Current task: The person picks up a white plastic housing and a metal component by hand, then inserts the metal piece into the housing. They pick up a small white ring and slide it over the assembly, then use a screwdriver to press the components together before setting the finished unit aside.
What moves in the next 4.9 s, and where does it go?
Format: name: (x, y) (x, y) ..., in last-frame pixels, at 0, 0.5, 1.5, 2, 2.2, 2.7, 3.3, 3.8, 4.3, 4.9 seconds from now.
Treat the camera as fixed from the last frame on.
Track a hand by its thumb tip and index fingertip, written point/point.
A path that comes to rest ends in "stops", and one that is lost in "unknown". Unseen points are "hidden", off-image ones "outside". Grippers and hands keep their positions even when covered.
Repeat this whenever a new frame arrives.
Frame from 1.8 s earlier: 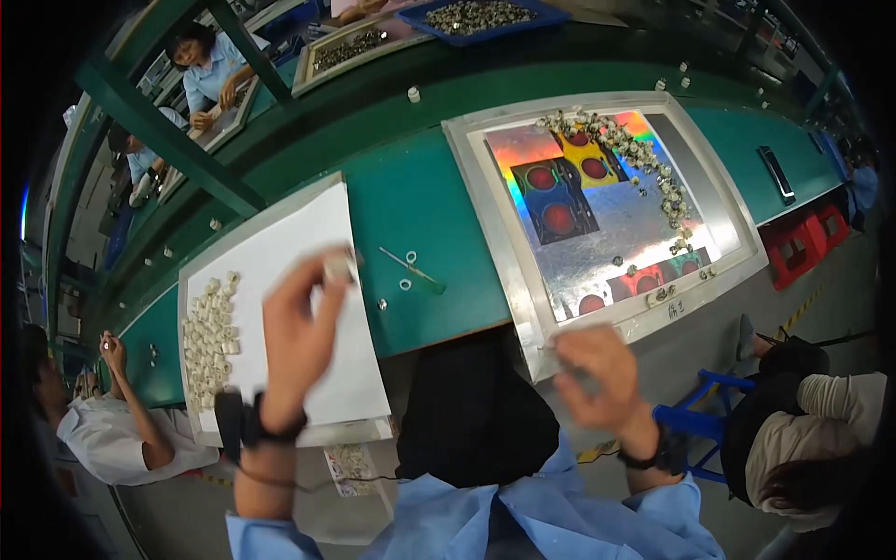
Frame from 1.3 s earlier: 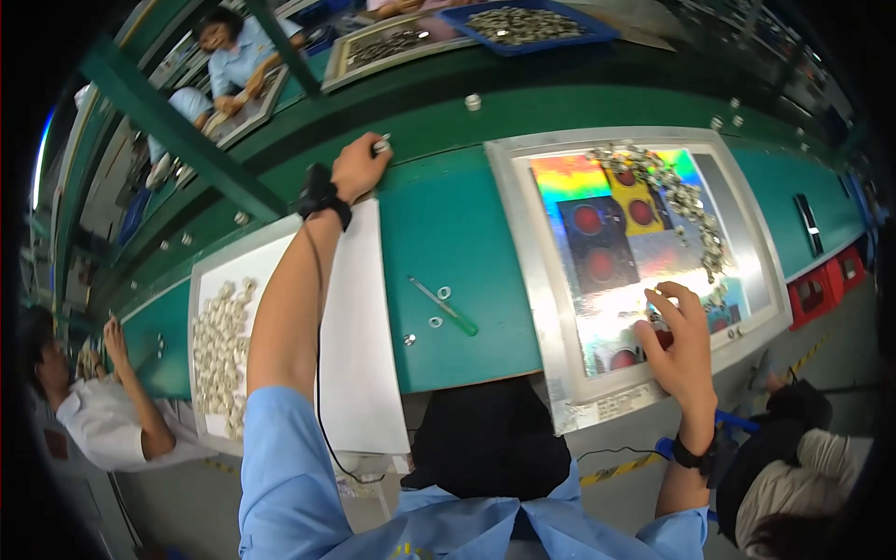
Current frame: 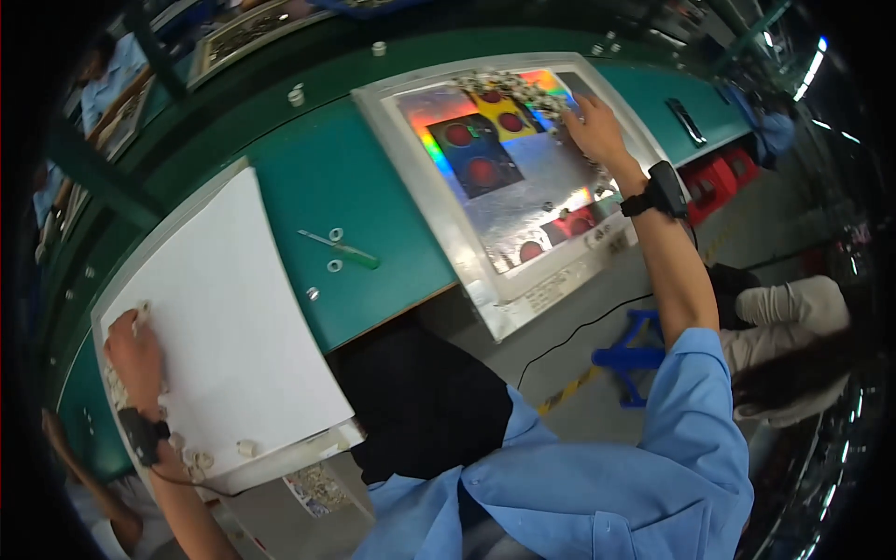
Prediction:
white plastic housing: (140, 314) (204, 297) (478, 400) (449, 440) (439, 443) (434, 425) (433, 417) (433, 416) (440, 420) (449, 419)
small metal component with wired disc: hidden (611, 119) (572, 228) (481, 435) (470, 437) (460, 420) (461, 416) (459, 415) (466, 408) (472, 412)
left hand: (142, 326)/(135, 311) (211, 304)/(207, 285) (494, 408)/(491, 384) (468, 438)/(473, 417) (459, 438)/(465, 424) (447, 423)/(457, 415) (448, 415)/(457, 413) (445, 414)/(458, 414) (455, 418)/(455, 396) (428, 413)/(458, 418)
right hand: (560, 113)/(566, 94) (612, 123)/(617, 112) (580, 236)/(573, 229) (494, 436)/(464, 421) (482, 440)/(460, 423) (462, 427)/(458, 416) (464, 416)/(450, 405) (465, 428)/(462, 405) (471, 412)/(469, 394) (477, 415)/(471, 402)

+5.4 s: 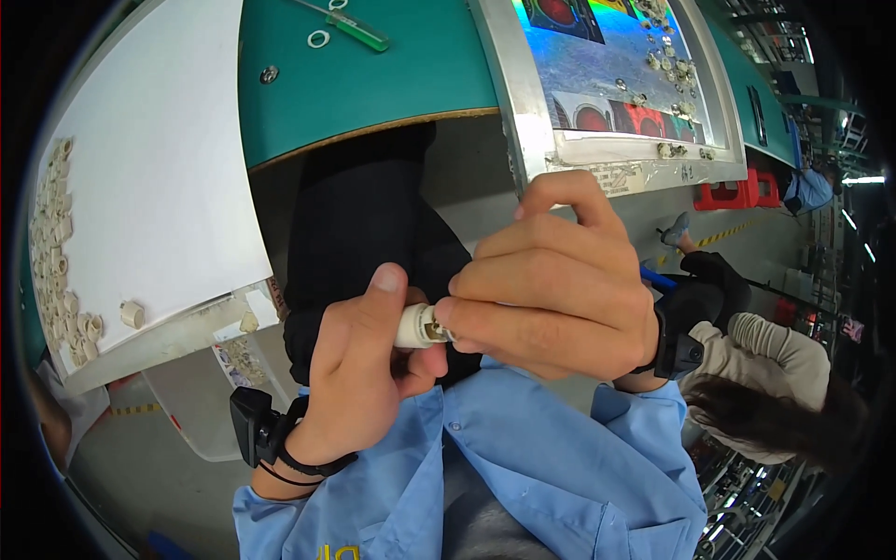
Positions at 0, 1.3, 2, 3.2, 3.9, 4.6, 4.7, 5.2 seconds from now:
white plastic housing: (413, 326) (417, 331) (405, 333) (459, 331) (451, 341) (386, 154) (381, 144) (379, 120)
small metal component with wired disc: (437, 329) (429, 329) (409, 319) (457, 320) (451, 336) (386, 143) (381, 135) (379, 120)
left hand: (377, 257)/(431, 345) (377, 292)/(437, 343) (427, 329)/(437, 321) (454, 339)/(488, 331) (452, 354)/(479, 320) (372, 148)/(414, 172) (368, 139)/(407, 162) (366, 112)/(402, 132)
right hand: (453, 335)/(450, 316) (436, 358)/(433, 310) (406, 323)/(412, 289) (461, 325)/(472, 316) (450, 327)/(461, 288) (392, 181)/(407, 144) (388, 170)/(401, 134) (370, 149)/(385, 111)

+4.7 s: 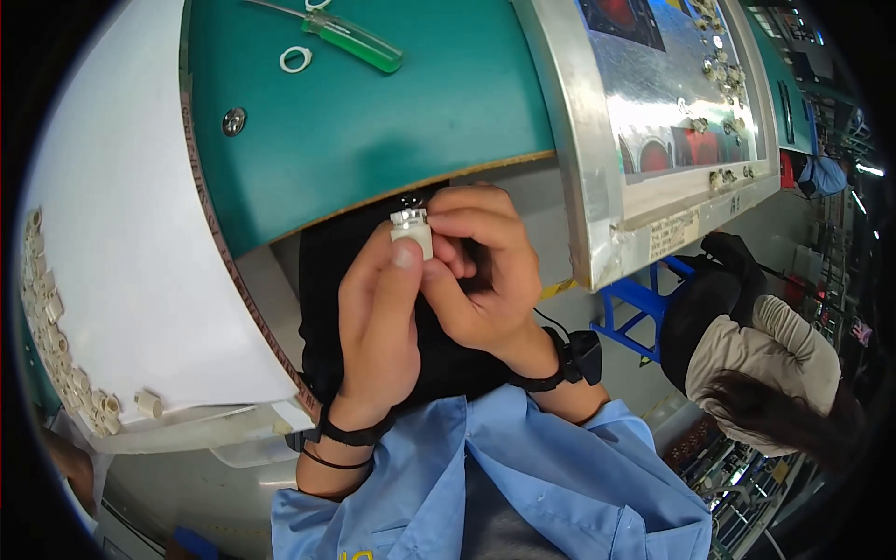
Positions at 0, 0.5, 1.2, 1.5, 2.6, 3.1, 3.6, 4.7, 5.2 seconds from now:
white plastic housing: (412, 239) (413, 222) (422, 231) (428, 236) (427, 244) (488, 443) hidden hidden hidden
small metal component with wired disc: (409, 217) (407, 202) (422, 212) (430, 220) (421, 223) (497, 444) hidden hidden hidden
left hand: (394, 242)/(448, 257) (383, 188)/(437, 208) (365, 180)/(419, 212) (361, 191)/(419, 210) (386, 226)/(437, 235) (559, 507)/(556, 452) unknown
right hand: (420, 255)/(437, 217) (391, 222)/(407, 164) (387, 229)/(410, 172) (407, 233)/(411, 181) (383, 230)/(397, 195) (504, 505)/(534, 437) unknown

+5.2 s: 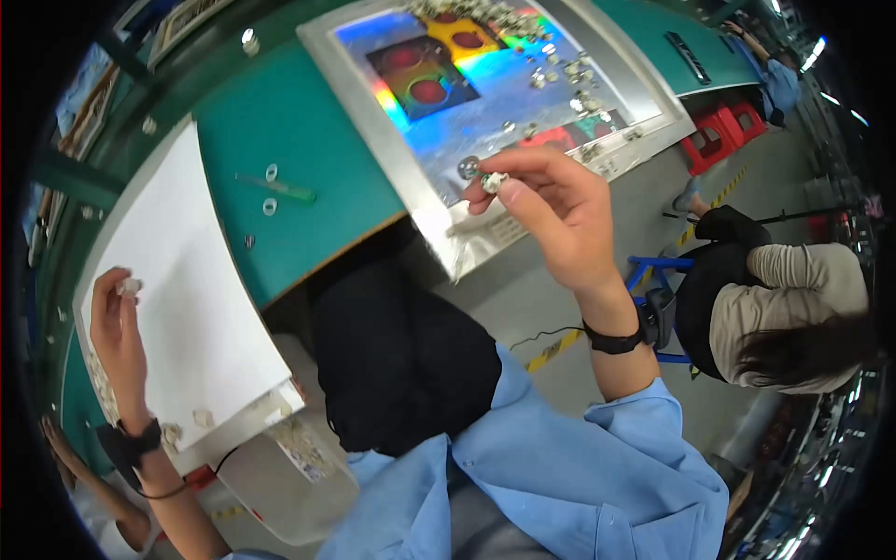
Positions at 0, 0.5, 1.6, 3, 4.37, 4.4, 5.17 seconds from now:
white plastic housing: (129, 287) (338, 415) (351, 405) (374, 402) (377, 398) (374, 395) (398, 382)
small metal component with wired disc: (491, 181) (358, 408) (368, 383) (379, 394) (373, 389) (372, 387) (392, 374)
left hand: (126, 302)/(125, 283) (346, 411)/(360, 390) (372, 395)/(363, 370) (376, 410)/(369, 356) (383, 406)/(375, 340) (383, 405)/(372, 339) (406, 389)/(422, 374)
right hand: (504, 191)/(483, 171) (374, 416)/(341, 378) (376, 388)/(385, 375) (397, 386)/(385, 372) (392, 396)/(369, 378) (391, 396)/(369, 376) (397, 381)/(387, 366)

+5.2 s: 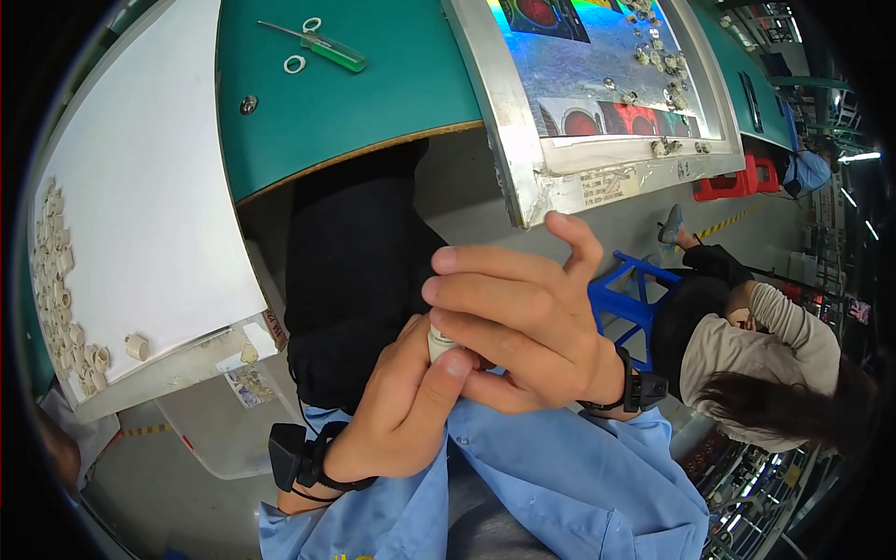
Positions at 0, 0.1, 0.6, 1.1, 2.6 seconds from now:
white plastic housing: (442, 344) (442, 340) (413, 298) (356, 183) (444, 307)
small metal component with wired disc: (441, 332) (441, 329) (412, 284) (357, 168) (441, 285)
left hand: (462, 360)/(479, 336) (461, 350)/(481, 327) (409, 301)/(446, 292) (325, 176)/(378, 194) (461, 324)/(471, 295)
right hand: (451, 345)/(445, 320) (452, 340)/(443, 315) (422, 306)/(419, 267) (355, 198)/(374, 148) (414, 309)/(444, 251)

